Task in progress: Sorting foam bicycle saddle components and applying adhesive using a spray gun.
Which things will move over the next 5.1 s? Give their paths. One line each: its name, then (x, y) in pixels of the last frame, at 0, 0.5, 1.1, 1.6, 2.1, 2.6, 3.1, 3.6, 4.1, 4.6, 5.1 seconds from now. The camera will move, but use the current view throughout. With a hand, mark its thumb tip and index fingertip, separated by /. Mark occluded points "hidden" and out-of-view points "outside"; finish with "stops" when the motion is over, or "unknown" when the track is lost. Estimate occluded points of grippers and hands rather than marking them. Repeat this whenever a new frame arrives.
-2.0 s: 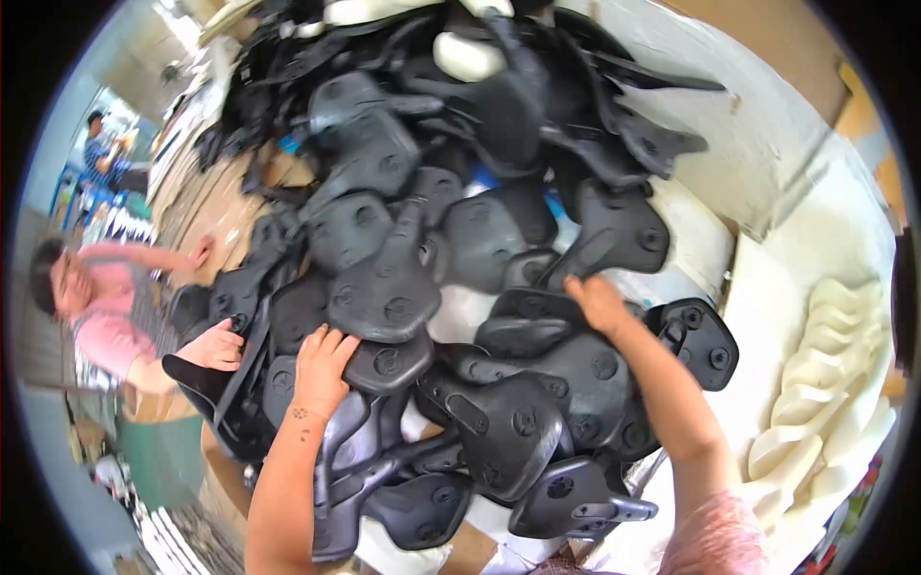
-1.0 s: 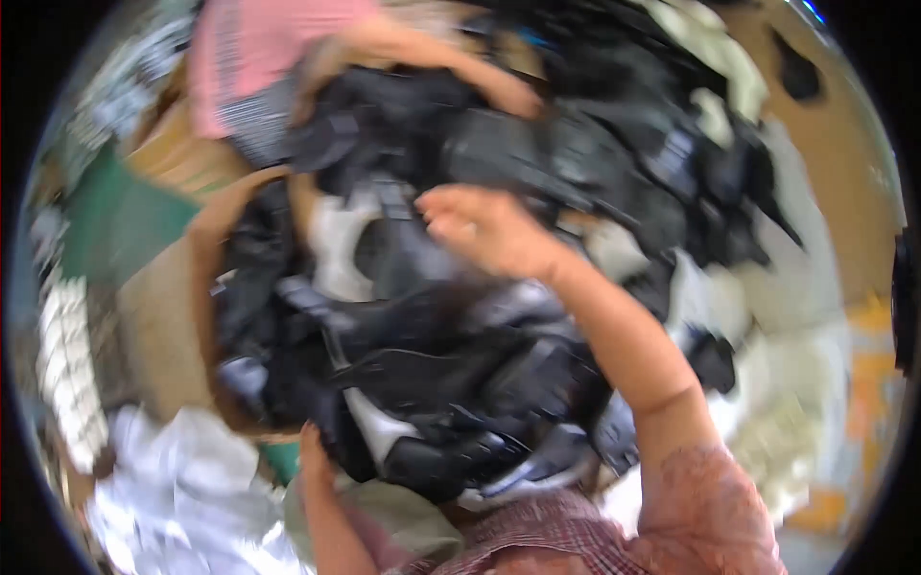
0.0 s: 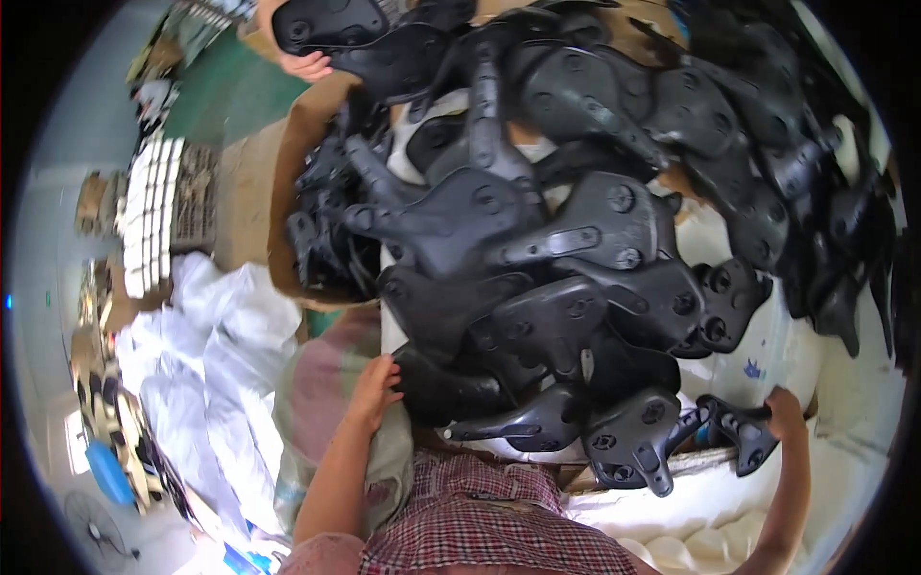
black plastic saddle shell: (743, 431) (766, 428) (711, 289) (580, 209) (272, 166) hidden hidden hidden hidden hidden hidden
black plastic saddle shell: (443, 388) (443, 385) (444, 385) (410, 269) (323, 227) hidden hidden hidden hidden hidden hidden
black plastic saddle shell: (633, 438) (633, 438) (633, 438) (633, 438) (637, 430) (641, 422) (613, 406) (477, 310) hidden hidden hidden
black plastic saddle shell: hidden hidden hidden (490, 340) (490, 340) (490, 340) (504, 296) (306, 152) hidden hidden hidden
black plastic saddle shell: hidden hidden hidden hidden (531, 152) (531, 152) (531, 152) (531, 152) (531, 152) (368, 136) hidden
left hand: (382, 355)/(388, 357) (420, 405)/(413, 386) (423, 394)/(430, 405) (400, 289)/(420, 292) (280, 231)/(307, 243) (454, 378)/(450, 366) (486, 337)/(488, 346) (286, 190)/(295, 197) (409, 270)/(388, 254) (355, 150)/(370, 143) (436, 318)/(436, 303)
right hand: (769, 422)/(767, 411) (781, 442)/(790, 435) (701, 314)/(692, 299) (550, 235)/(571, 215) (335, 137)/(366, 123) (679, 399)/(683, 396) (653, 388)/(669, 380) (593, 222)/(617, 228) (386, 81)/(402, 81) (398, 158)/(429, 133) (633, 271)/(637, 266)

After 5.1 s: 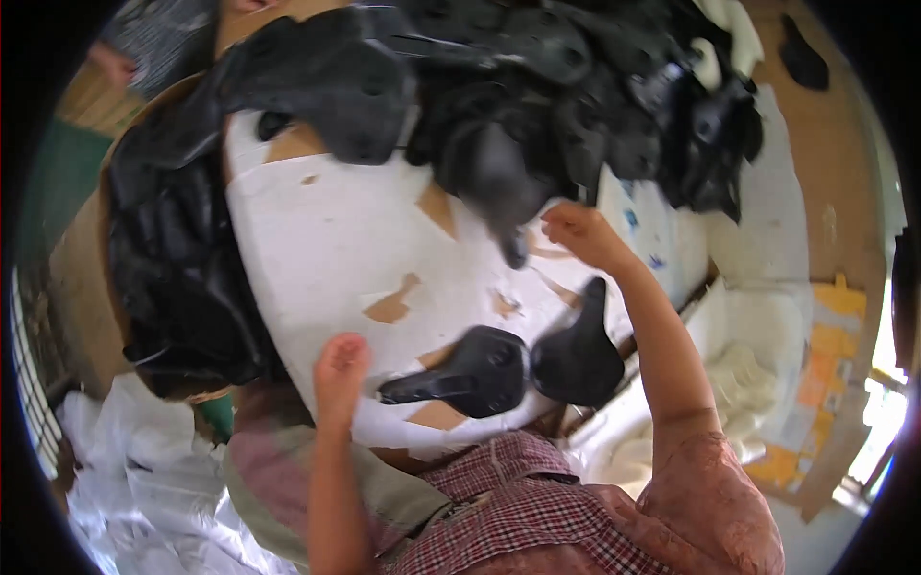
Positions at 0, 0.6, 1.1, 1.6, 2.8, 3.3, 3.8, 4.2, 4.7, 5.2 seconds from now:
metal spray gun: hidden hidden hidden hidden (634, 520) outside outside outside outside outside
black plastic saddle shell: (469, 374) (488, 389) (464, 401) (101, 244) hidden hidden hidden hidden hidden hidden
cream foam saddle pad: hidden hidden hidden hidden (647, 486) (641, 491) (683, 480) (665, 464) (665, 442) (677, 357)
cream foam saddle pad: hidden hidden hidden hidden (662, 541) (662, 541) (662, 541) (662, 541) (662, 541) (641, 477)
left hand: (363, 344)/(352, 328) (473, 412)/(449, 390) (449, 430)/(427, 405) (145, 295)/(145, 273) (623, 492)/(621, 476) (623, 523)/(646, 507) (675, 513)/(697, 492) (656, 499)/(673, 475) (664, 483)/(678, 461) (611, 441)/(634, 419)
right hand: (555, 223)/(551, 216) (572, 344)/(578, 331) (393, 387)/(379, 358) (594, 450)/(594, 431) (617, 517)/(633, 518) outside outside outside outside outside

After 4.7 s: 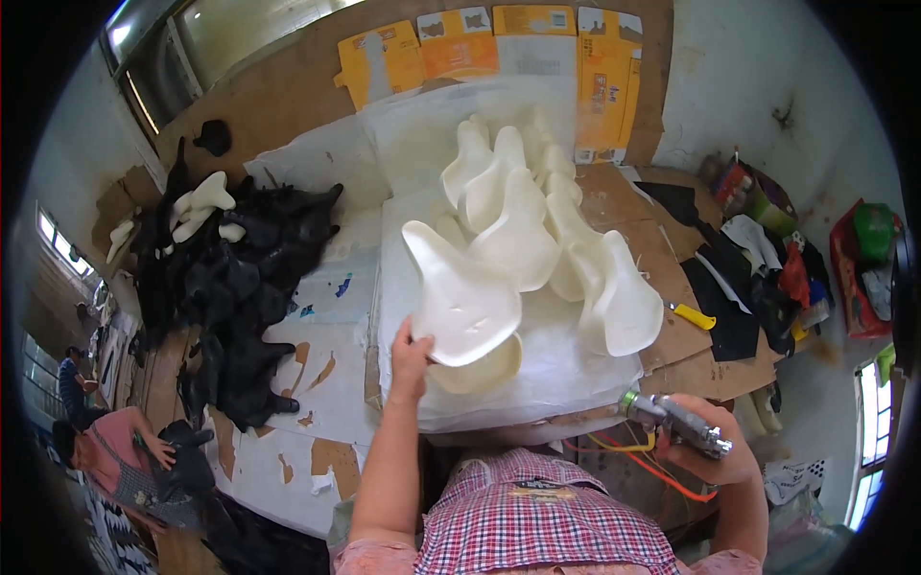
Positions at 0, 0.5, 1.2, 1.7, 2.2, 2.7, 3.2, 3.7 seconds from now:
metal spray gun: (676, 423) (643, 448) (650, 421) (689, 415) (747, 353) (731, 339) (731, 297) (700, 258)
cream foam saddle pad: (463, 299) (332, 321) (206, 342) stops
cream foam saddle pad: (478, 367) (483, 336) (359, 304) (474, 331) (380, 322) (295, 312) stops
cream foam saddle pad: (518, 240) (518, 240) (518, 240) (518, 240) (518, 240) (343, 136) (296, 201) hidden
cream foam saddle pad: (492, 183) (492, 183) (492, 183) (492, 183) (492, 183) (492, 183) (496, 186) (268, 257)
cream foam saddle pad: (465, 162) (465, 162) (465, 162) (465, 162) (465, 162) (465, 162) (465, 162) (475, 186)
left hand: (427, 335)/(419, 312) (448, 362)/(433, 334) (344, 339)/(344, 329) (431, 356)/(425, 337) (436, 271)/(413, 252) (391, 208)/(384, 202) (455, 207)/(435, 197) (446, 197)/(423, 190)
right hand: (669, 453)/(665, 402) (632, 479)/(635, 431) (639, 456)/(656, 395) (683, 442)/(687, 393) (744, 385)/(745, 341) (725, 364)/(723, 321) (737, 326)/(719, 292) (704, 283)/(696, 252)

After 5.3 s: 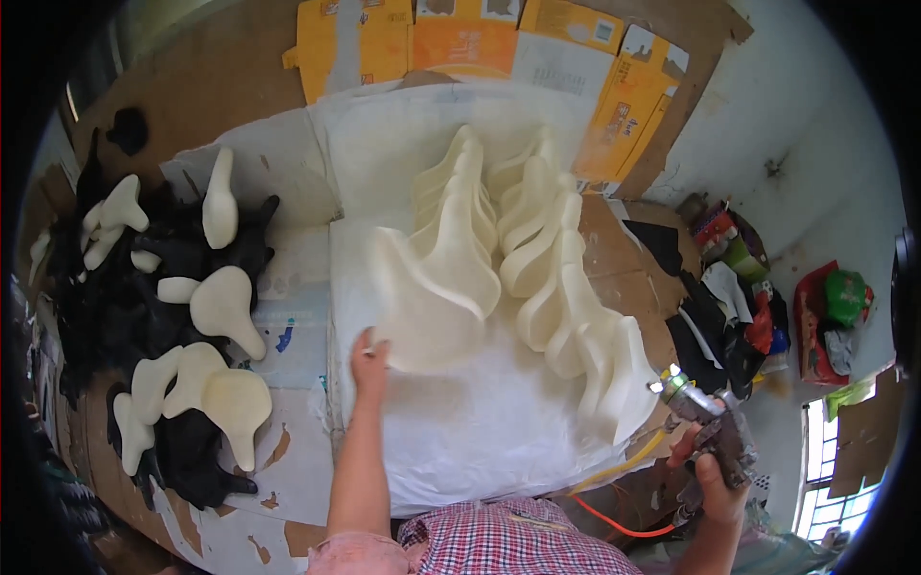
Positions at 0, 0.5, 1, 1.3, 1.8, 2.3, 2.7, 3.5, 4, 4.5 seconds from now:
metal spray gun: (708, 421) (692, 412) (656, 413) (652, 405) (663, 356) (655, 351) (678, 309) (636, 287) (598, 296) (561, 321)
cream foam saddle pad: (426, 308) (408, 240) (289, 224) (106, 282) (106, 282) hidden hidden hidden hidden hidden
cream foam saddle pad: hidden hidden (434, 234) (434, 234) (394, 243) hidden hidden hidden hidden hidden
cream foam saddle pad: hidden hidden hidden hidden (453, 217) (461, 218) (180, 254) hidden hidden hidden
cream foam saddle pad: hidden hidden hidden hidden hidden hidden (433, 174) (340, 196) hidden hidden
cream foam saddle pad: hidden hidden hidden hidden hidden hidden hidden (440, 184) (453, 193) (158, 207)
left hand: (388, 339)/(372, 326) (390, 278)/(385, 262) (308, 301)/(289, 289) (291, 280)/(280, 272) (370, 283)/(360, 272) (431, 228)/(428, 216) (222, 293)/(215, 309) (326, 252)/(313, 244) (430, 196)/(428, 182) (163, 253)/(149, 267)
right hand: (700, 461)/(710, 406) (696, 454)/(694, 398) (651, 451)/(657, 394) (647, 435)/(654, 387) (653, 389)/(666, 341) (650, 382)/(658, 337) (662, 342)/(677, 302) (625, 311)/(641, 278) (592, 319)/(603, 292) (554, 345)/(557, 307)

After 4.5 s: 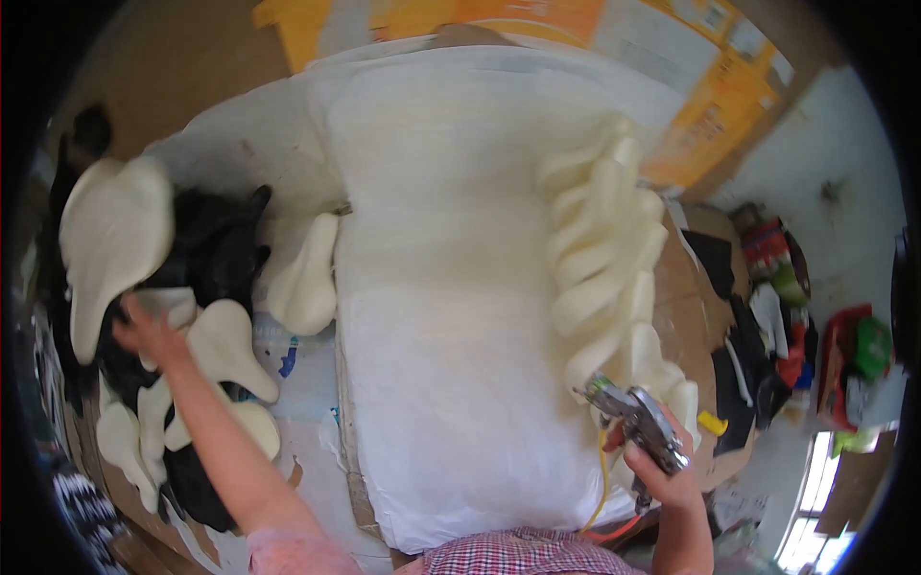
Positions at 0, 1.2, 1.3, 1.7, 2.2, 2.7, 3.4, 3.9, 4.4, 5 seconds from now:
metal spray gun: (638, 421) (779, 538) (773, 536) (772, 524) (774, 520) (771, 535) (766, 546) (780, 529) (762, 502) (754, 458)
cream foam saddle pad: hidden (683, 460) (682, 467) (533, 539) hidden hidden hidden hidden hidden hidden
cream foam saddle pad: hidden hidden hidden hidden hidden (614, 353) (536, 358) hidden hidden hidden
cream foam saddle pad: hidden hidden hidden hidden hidden hidden (610, 322) (620, 367) hidden hidden
cream foam saddle pad: hidden hidden hidden hidden hidden hidden hidden hidden (580, 272) (47, 213)
left hand: (130, 293)/(122, 304) (613, 455)/(601, 428) (598, 472)/(590, 447) (477, 540)/(445, 525) (614, 463)/(603, 445) (497, 404)/(474, 374) (489, 388)/(478, 363) (565, 370)/(561, 346) (493, 296)/(465, 263) (419, 240)/(398, 211)
right hand: (626, 454)/(634, 398) (772, 557)/(780, 525) (766, 553)/(776, 524) (765, 538)/(772, 515) (766, 539)/(774, 508) (760, 557)/(771, 520) (756, 569)/(768, 528) (776, 554)/(783, 511) (754, 525)/(759, 489) (748, 481)/(751, 444)

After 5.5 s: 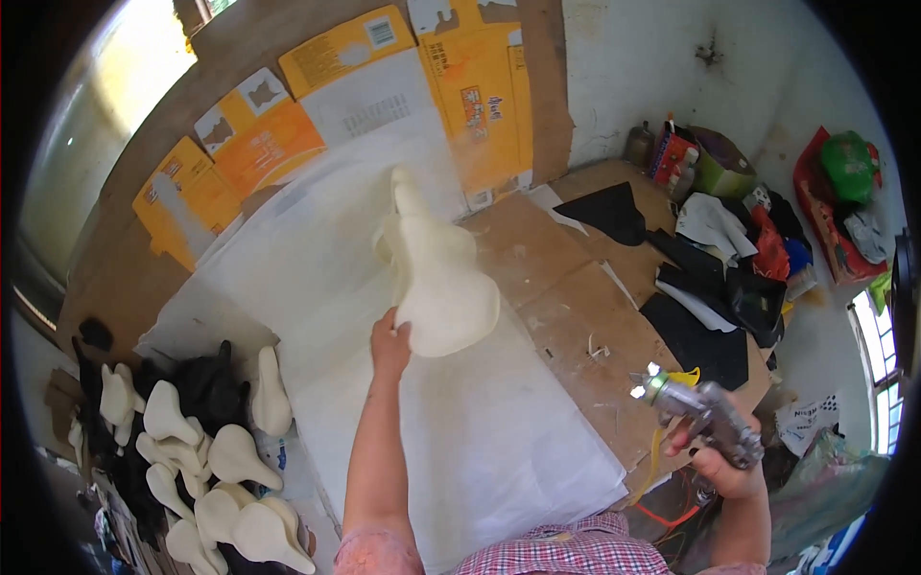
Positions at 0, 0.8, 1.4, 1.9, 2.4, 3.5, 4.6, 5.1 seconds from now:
metal spray gun: (705, 414) (652, 408) (671, 358) (627, 348) (612, 341) (566, 468) (594, 424) hidden
cream foam saddle pad: hidden hidden (426, 233) (352, 239) hidden hidden hidden hidden
cream foam saddle pad: hidden hidden hidden (424, 217) (421, 236) (145, 431) hidden hidden
left hand: (407, 324)/(396, 306) (414, 307)/(405, 292) (312, 333)/(306, 327) (337, 287)/(320, 282) (392, 254)/(386, 238) (188, 459)/(191, 452) outside unknown
right hand: (699, 453)/(703, 384) (646, 446)/(646, 394) (659, 398)/(662, 341) (626, 381)/(625, 333) (607, 367)/(608, 331) (565, 496)/(553, 446) (538, 384)/(521, 374) outside

